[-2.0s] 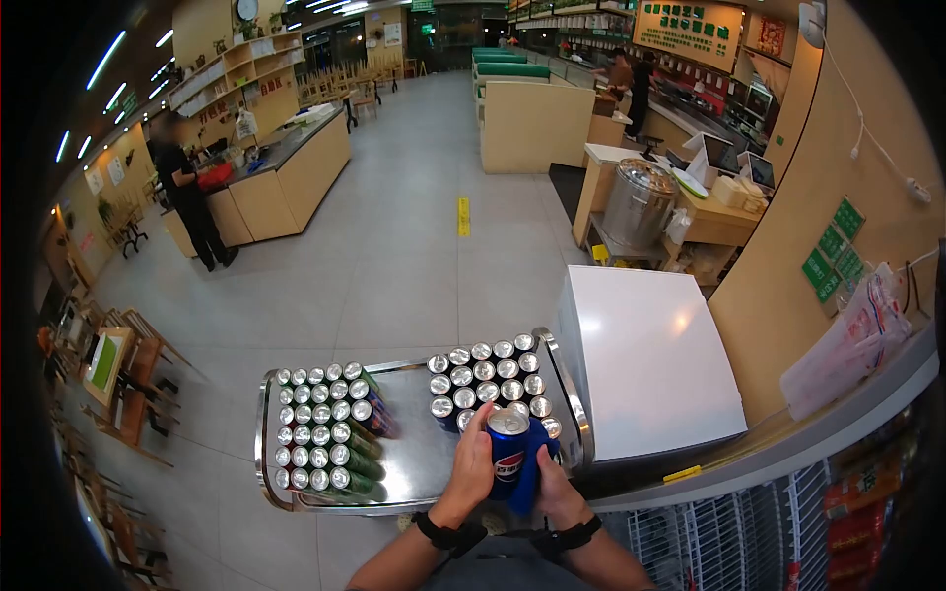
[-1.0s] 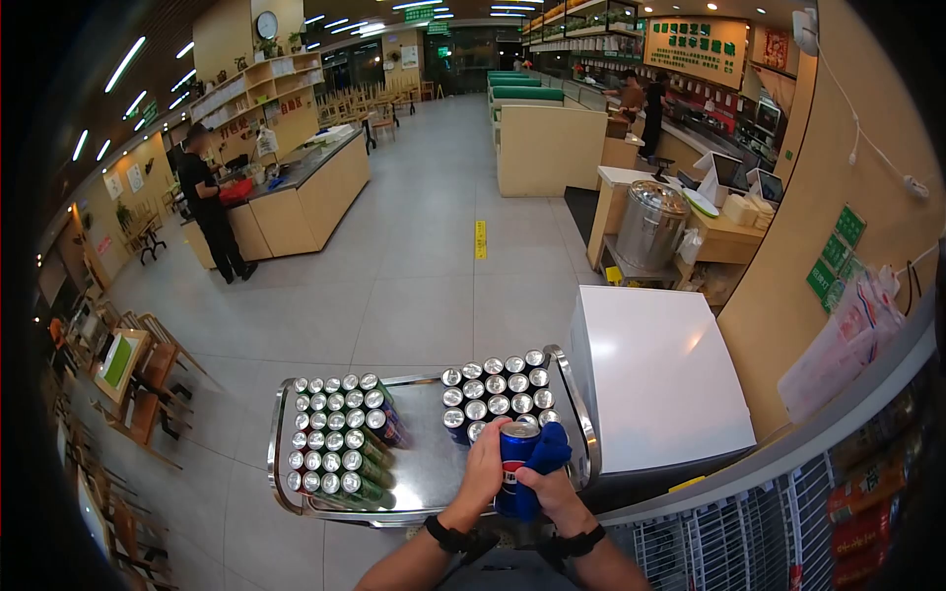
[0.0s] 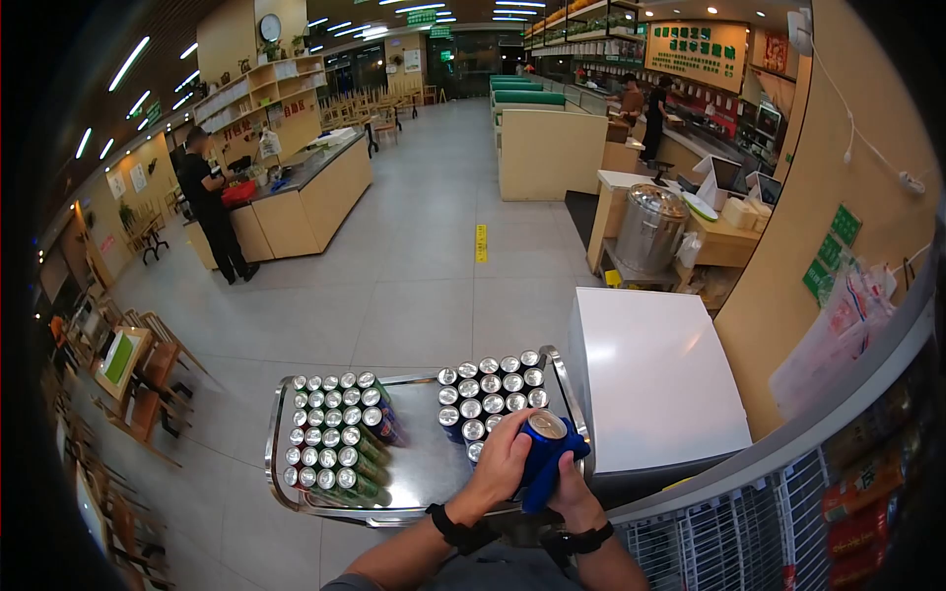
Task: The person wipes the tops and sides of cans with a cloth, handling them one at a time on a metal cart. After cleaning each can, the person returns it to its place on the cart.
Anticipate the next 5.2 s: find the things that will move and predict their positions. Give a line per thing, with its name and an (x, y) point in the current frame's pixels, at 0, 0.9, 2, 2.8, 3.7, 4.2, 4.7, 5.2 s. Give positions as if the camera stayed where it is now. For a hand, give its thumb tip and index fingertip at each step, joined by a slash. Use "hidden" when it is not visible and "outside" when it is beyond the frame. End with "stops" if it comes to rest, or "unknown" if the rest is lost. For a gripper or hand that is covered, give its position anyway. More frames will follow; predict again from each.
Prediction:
blue cleaning cloth: (551, 470) (571, 512) (529, 480) (517, 475) (509, 492) (457, 456) (517, 476) (561, 490)
blue Pepsi can: (542, 445) (569, 473) (377, 445) stops
blue Pepsi can: (451, 423) (451, 423) (451, 423) (451, 423) (439, 459) (436, 435) (502, 457) (548, 473)
left hand: (538, 440)/(534, 410) (575, 494)/(572, 443) (380, 453)/(361, 432) (419, 432)/(405, 412) (447, 464)/(436, 447) (438, 441)/(441, 420) (487, 456)/(501, 437) (535, 471)/(545, 453)
right hand: (571, 454)/(530, 434) (576, 473)/(555, 462) (517, 474)/(521, 464) (506, 470)/(508, 462) (496, 500)/(500, 486) (432, 477)/(439, 450) (483, 490)/(501, 455) (530, 512)/(543, 470)

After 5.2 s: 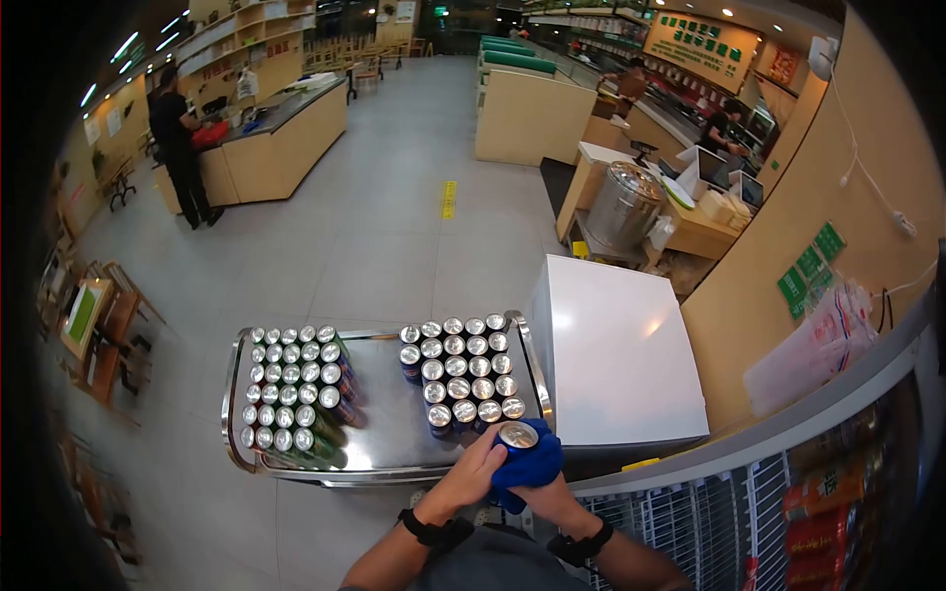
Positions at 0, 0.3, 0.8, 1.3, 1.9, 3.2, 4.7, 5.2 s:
blue cleaning cloth: (529, 464) (527, 472) (526, 470) (525, 471) (531, 471) (536, 471) (496, 461) (485, 498)
blue Pepsi can: (516, 446) (510, 454) (507, 453) (507, 456) hidden (510, 456) (453, 457) (452, 459)
left hand: (505, 444)/(515, 425) (496, 456)/(501, 436) stops
right hand: (498, 486)/(511, 442) (497, 493)/(505, 455) (503, 481)/(501, 467) (500, 484)/(506, 452) (504, 482)/(509, 452) (514, 476)/(510, 466) (490, 460)/(477, 453) (473, 443)/(457, 443)

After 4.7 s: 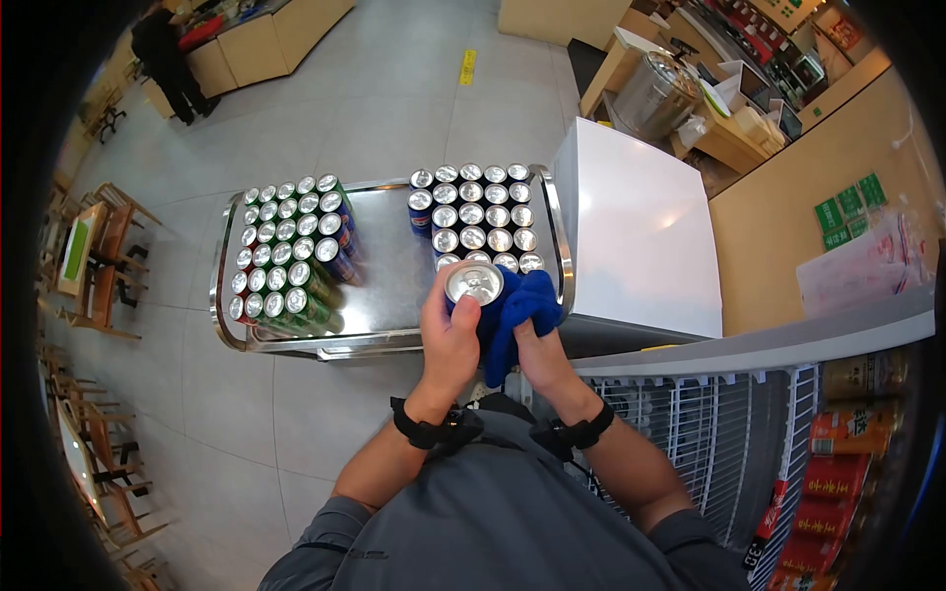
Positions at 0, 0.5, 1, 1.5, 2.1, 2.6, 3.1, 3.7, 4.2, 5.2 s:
blue cleaning cloth: (522, 313) (501, 363) (518, 308) (539, 275) (496, 361) (432, 278) (438, 278) (512, 287) (537, 304) (517, 297)
blue Pepsi can: (476, 297) (475, 302) (478, 293) (480, 298) (473, 310) (421, 299) (375, 291) (333, 276) (327, 281) (327, 281)
left hand: (470, 290)/(478, 266) (516, 332)/(465, 257) (458, 274)/(469, 241) (463, 279)/(477, 242) (485, 340)/(469, 272) (433, 315)/(418, 261) (392, 302)/(363, 269) (343, 286)/(324, 267) (382, 272)/(363, 249) (465, 299)/(456, 263)
right hand: (515, 311)/(499, 302) (492, 293)/(472, 293) (525, 294)/(490, 278) (534, 262)/(514, 242) (477, 285)/(450, 293) (412, 312)/(424, 269) (426, 284)/(426, 264) (502, 288)/(505, 270) (526, 308)/(529, 290) (508, 327)/(511, 296)

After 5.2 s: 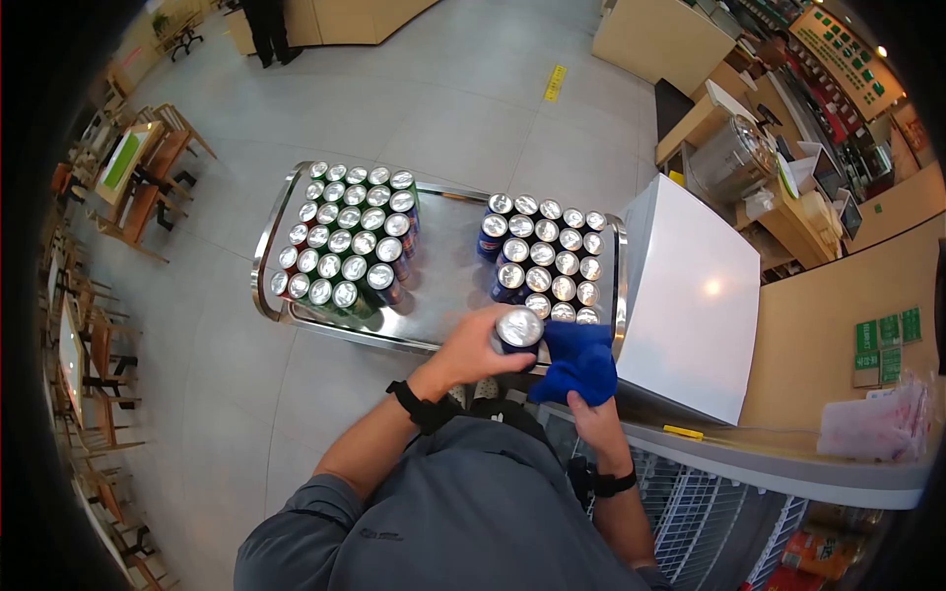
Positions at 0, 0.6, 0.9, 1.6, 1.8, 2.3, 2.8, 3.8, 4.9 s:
blue cleaning cloth: (576, 365) (550, 374) (557, 402) (537, 402) (543, 392) (546, 431) (557, 400) (552, 386) (565, 372)
blue Pepsi can: (517, 334) (522, 364) (519, 373) (504, 357) (507, 367) (559, 387) (528, 376) (513, 383) (376, 303)
left hand: (530, 359)/(529, 320) (528, 380)/(530, 336) (534, 398)/(534, 345) (531, 374)/(510, 319) (534, 384)/(511, 323) (580, 419)/(563, 336) (512, 344)/(532, 322) (544, 377)/(526, 314) (389, 314)/(363, 291)
right hand: (561, 392)/(570, 362) (513, 403)/(544, 349) (530, 427)/(542, 388) (524, 425)/(532, 357) (565, 378)/(525, 340) (580, 361)/(550, 347) (585, 399)/(548, 352) (571, 357)/(531, 333) (559, 360)/(556, 350)

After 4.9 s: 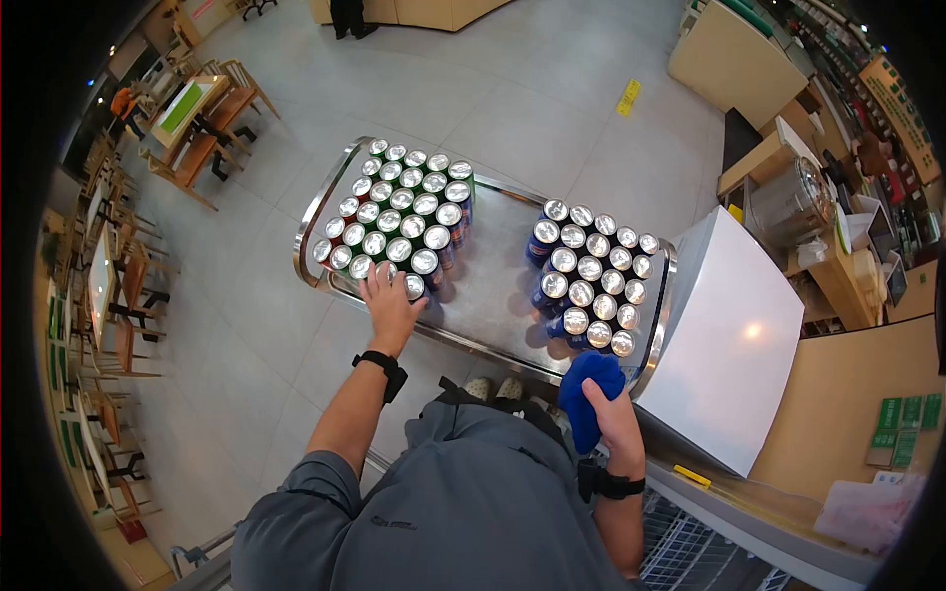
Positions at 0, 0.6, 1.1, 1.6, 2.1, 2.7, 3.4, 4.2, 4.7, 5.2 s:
blue cleaning cloth: (588, 393) (609, 394) (621, 389) (605, 375) (618, 342) (573, 415) (596, 415) (616, 379) (617, 375) (605, 374)
blue Pepsi can: (550, 290) (550, 290) (552, 288) (527, 317) (590, 335) (613, 376) (621, 373) (593, 393) (594, 382) (581, 403)
left hand: (426, 301)/(403, 275) (436, 294)/(418, 264) (551, 303)/(539, 266) (541, 329)/(530, 306) (598, 353)/(579, 297) (619, 393)/(621, 335) (628, 395)/(612, 316) (594, 390)/(597, 341) (588, 380)/(596, 334) (578, 394)/(585, 350)
right hand: (585, 380)/(584, 370) (607, 381)/(607, 371) (616, 377)/(616, 370) (599, 372)/(601, 356) (621, 378)/(599, 334) (629, 337)/(576, 328) (650, 358)/(608, 338) (587, 401)/(619, 361) (577, 393)/(625, 360) (579, 397)/(608, 347)

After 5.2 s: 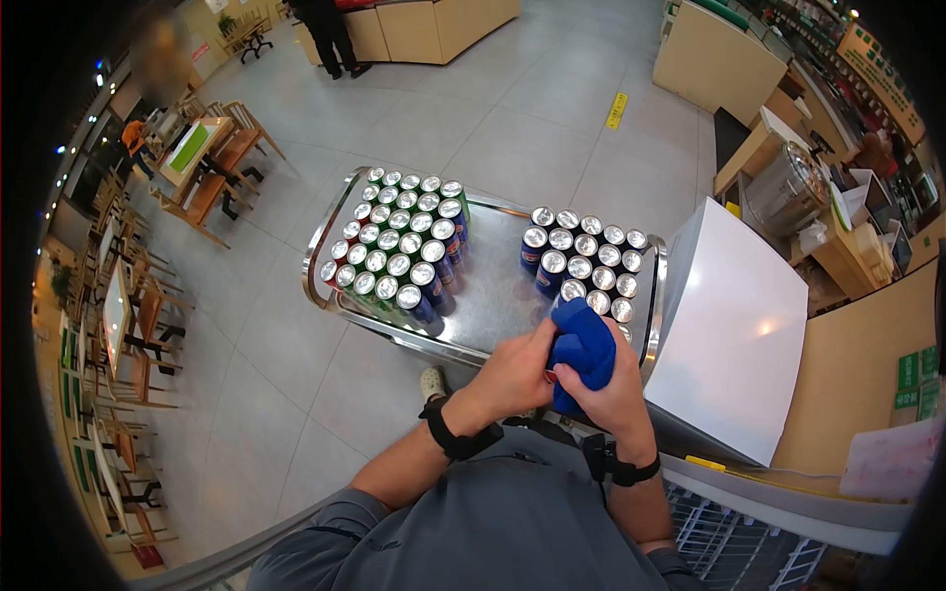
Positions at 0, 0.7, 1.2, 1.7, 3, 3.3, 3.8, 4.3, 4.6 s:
blue cleaning cloth: (582, 344) (655, 329) (648, 357) (613, 389) (596, 384) (593, 374) (597, 373) (608, 383) (606, 386)
blue Pepsi can: (563, 377) (605, 357) (611, 344) (606, 341) (575, 361) (564, 348) (489, 231) (484, 204) (482, 211)
left hand: (563, 372)/(564, 327) (592, 400)/(596, 360) (592, 339)/(590, 317) (596, 363)/(597, 304) (586, 389)/(592, 336) (567, 375)/(566, 322) (493, 246)/(486, 213) (481, 209)/(484, 187) (478, 215)/(480, 194)
right hand: (559, 369)/(582, 318) (661, 344)/(651, 301) (660, 362)/(631, 314) (614, 383)/(597, 337) (588, 338)/(577, 335) (594, 339)/(587, 335) (600, 350)/(596, 346) (616, 363)/(612, 361) (616, 368)/(611, 367)

